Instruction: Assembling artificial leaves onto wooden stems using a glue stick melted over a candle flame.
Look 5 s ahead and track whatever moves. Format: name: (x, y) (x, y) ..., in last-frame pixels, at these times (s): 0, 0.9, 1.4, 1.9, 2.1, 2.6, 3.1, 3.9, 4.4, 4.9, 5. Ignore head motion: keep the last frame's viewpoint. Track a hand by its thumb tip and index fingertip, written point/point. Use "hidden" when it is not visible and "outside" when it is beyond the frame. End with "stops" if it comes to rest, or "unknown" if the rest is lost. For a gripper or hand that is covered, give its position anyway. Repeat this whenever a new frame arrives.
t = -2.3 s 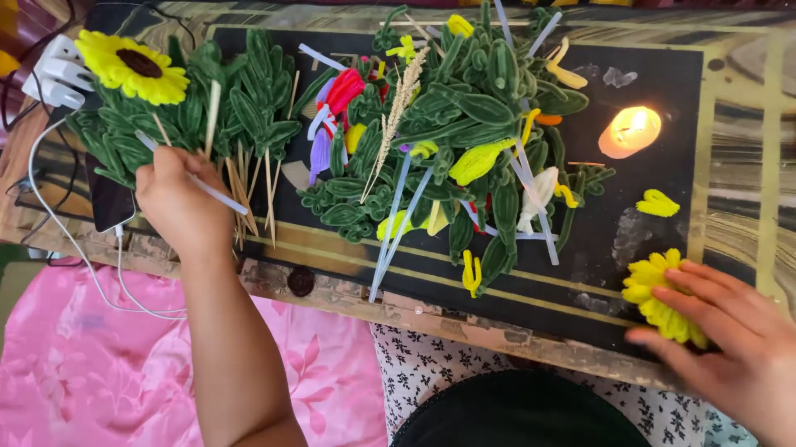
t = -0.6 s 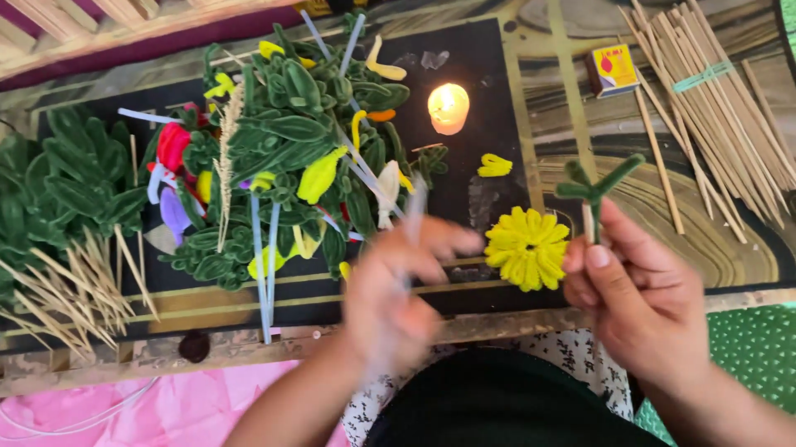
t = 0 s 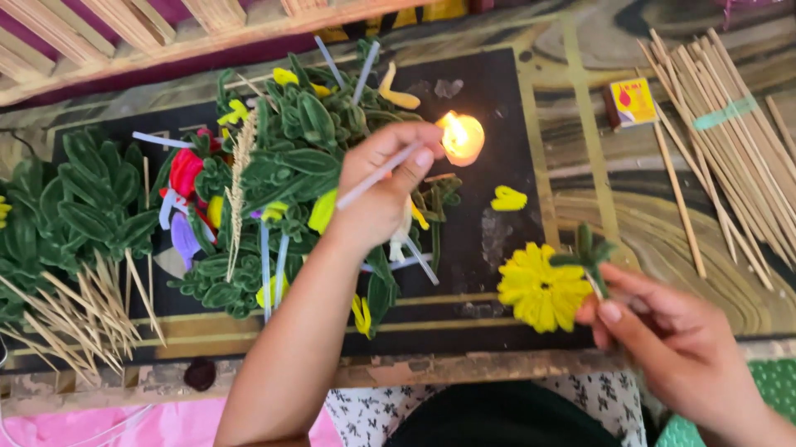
wooden stem with green sepals: (606, 298) (621, 320) (618, 317) stops
right hand: (612, 322)/(598, 267) (627, 325)/(610, 291) (623, 325)/(606, 289) (624, 325)/(606, 288) (623, 324)/(605, 288) (622, 325)/(604, 286) stops

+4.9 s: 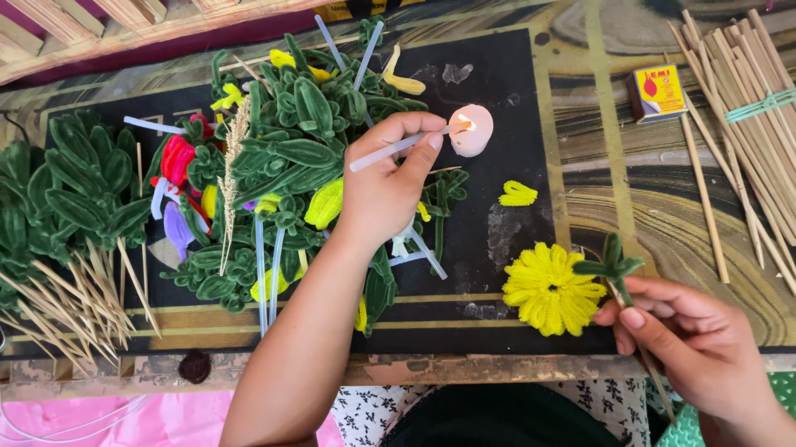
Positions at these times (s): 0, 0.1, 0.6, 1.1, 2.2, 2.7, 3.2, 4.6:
translucent glue stick: (402, 144) (400, 144) (420, 247) (485, 398) outside (523, 426) outside (431, 294)
wooden stem with green sepals: (631, 318) (630, 319) (670, 337) (660, 358) (652, 358) (654, 364) (678, 366) (723, 295)
left hand: (436, 142)/(440, 130) (435, 141)/(439, 129) (502, 265)/(483, 245) (581, 419)/(564, 410) (594, 395)/(597, 411) (578, 375)/(584, 385) (558, 432)/outside (472, 283)/(471, 294)
right hand: (632, 323)/(617, 278) (632, 323)/(618, 281) (679, 359)/(674, 324) (644, 374)/(649, 358) (647, 373)/(639, 361) (653, 382)/(640, 369) (646, 387)/(659, 349) (660, 286)/(662, 264)

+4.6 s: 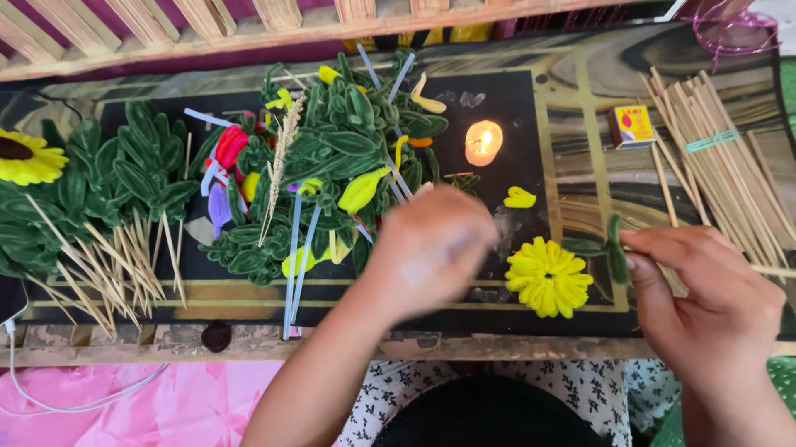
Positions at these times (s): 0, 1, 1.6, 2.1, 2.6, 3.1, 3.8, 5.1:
translucent glue stick: (454, 243) (441, 132) (443, 134) (456, 143) (513, 239) (527, 265) (417, 304) (410, 304)
wooden stem with green sepals: (678, 258) (661, 268) (663, 270) (664, 268) (639, 264) (637, 271) (692, 248) (625, 211)
left hand: (487, 237)/(487, 241) (470, 143)/(460, 138) (470, 146)/(462, 141) (498, 157)/(479, 154) (564, 259)/(546, 248) (559, 288)/(545, 280) (471, 317)/(450, 307) (462, 316)/(441, 304)
right hand: (632, 256)/(633, 235) (608, 247)/(611, 227) (610, 247)/(612, 227) (612, 252)/(618, 233) (612, 268)/(627, 248) (610, 270)/(617, 251) (596, 273)/(577, 251) (585, 299)/(533, 268)

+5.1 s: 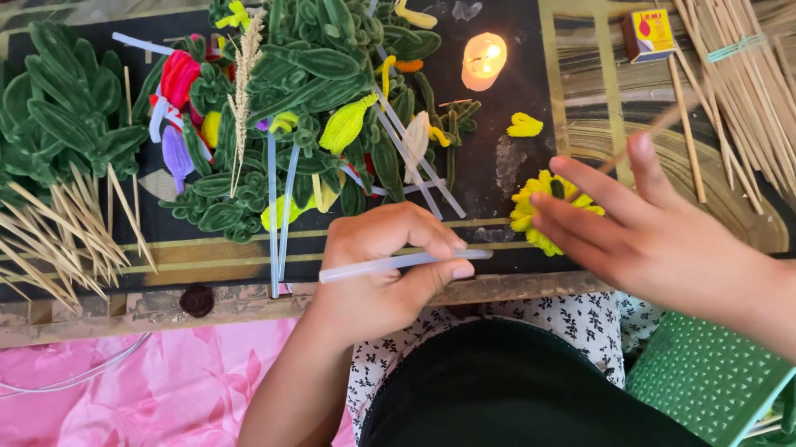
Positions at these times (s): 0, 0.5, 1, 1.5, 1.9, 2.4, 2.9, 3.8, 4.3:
translucent glue stick: (404, 262) (493, 247) (526, 263) (525, 219) (532, 229) (534, 213) (495, 207) (242, 368) (24, 276)
wooden stem with green sepals: (647, 134) (654, 116) (594, 208) (667, 213) (613, 212) (577, 305) (561, 288) (231, 226) outside
yellow pipe-cleaner flower head: (551, 212) (551, 212) (551, 212) (551, 212) (552, 213) (594, 160) (569, 129) (158, 69) outside
left hand: (466, 271)/(442, 260) (514, 251)/(532, 229) (556, 261)/(539, 246) (528, 238)/(548, 197) (532, 243)/(542, 215) (544, 238)/(549, 204) (534, 223)/(511, 197) (287, 321)/(239, 334) (38, 262)/(15, 270)
right hand: (593, 238)/(537, 208) (587, 242)/(583, 228) (560, 252)/(569, 222) (558, 251)/(563, 218) (561, 257)/(562, 224) (598, 244)/(622, 195) (558, 245)/(673, 122) (358, 280)/(348, 171) (554, 160)/(564, 129)

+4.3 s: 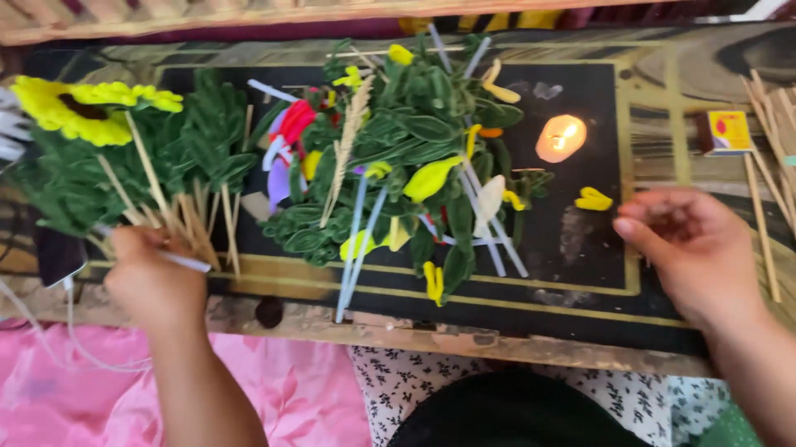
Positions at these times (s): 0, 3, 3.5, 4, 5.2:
translucent glue stick: (158, 251) hidden hidden (196, 325) (333, 265)
wooden stem with green sepals: (149, 174) hidden (191, 178) stops
yellow pipe-cleaner flower head: (128, 97) hidden (188, 87) stops
lit candle: (561, 138) hidden hidden hidden (593, 122)

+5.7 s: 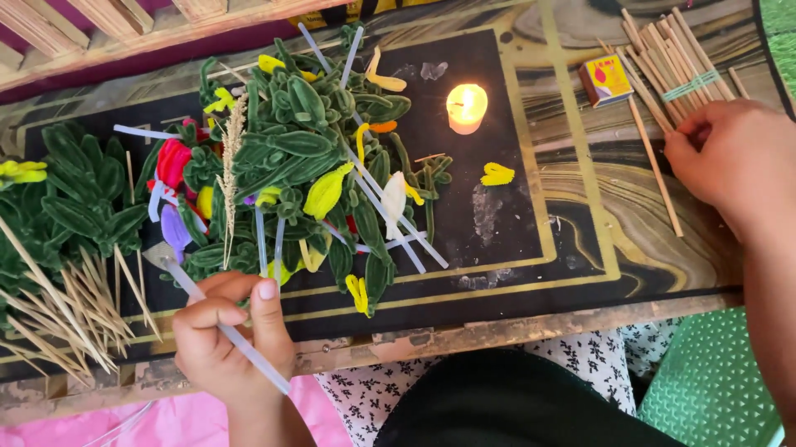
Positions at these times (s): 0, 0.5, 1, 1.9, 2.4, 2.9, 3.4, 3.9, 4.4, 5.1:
translucent glue stick: (226, 327) (226, 298) (296, 176) (399, 137) (414, 132) (416, 131) (417, 132) (418, 132) (419, 133) (458, 249)
bare wooden skewer: hidden hidden (667, 278) (579, 296) (579, 295) (579, 297) (579, 299) (578, 300) (577, 300) (556, 299)
left hand: (262, 282)/(230, 315) (270, 254)/(229, 280) (307, 156)/(299, 155) (428, 111)/(453, 103) (443, 123)/(455, 106) (441, 125)/(457, 109) (442, 127)/(458, 109) (443, 124)/(458, 108) (444, 127)/(458, 108) (502, 242)/(503, 217)
right hand: (680, 138)/(697, 139) (742, 103)/(734, 101) (664, 218)/(705, 115) (568, 274)/(552, 208) (568, 273)/(554, 211) (567, 274)/(554, 213) (569, 276)/(553, 214) (567, 276)/(552, 214) (566, 277)/(552, 215) (534, 258)/(520, 226)

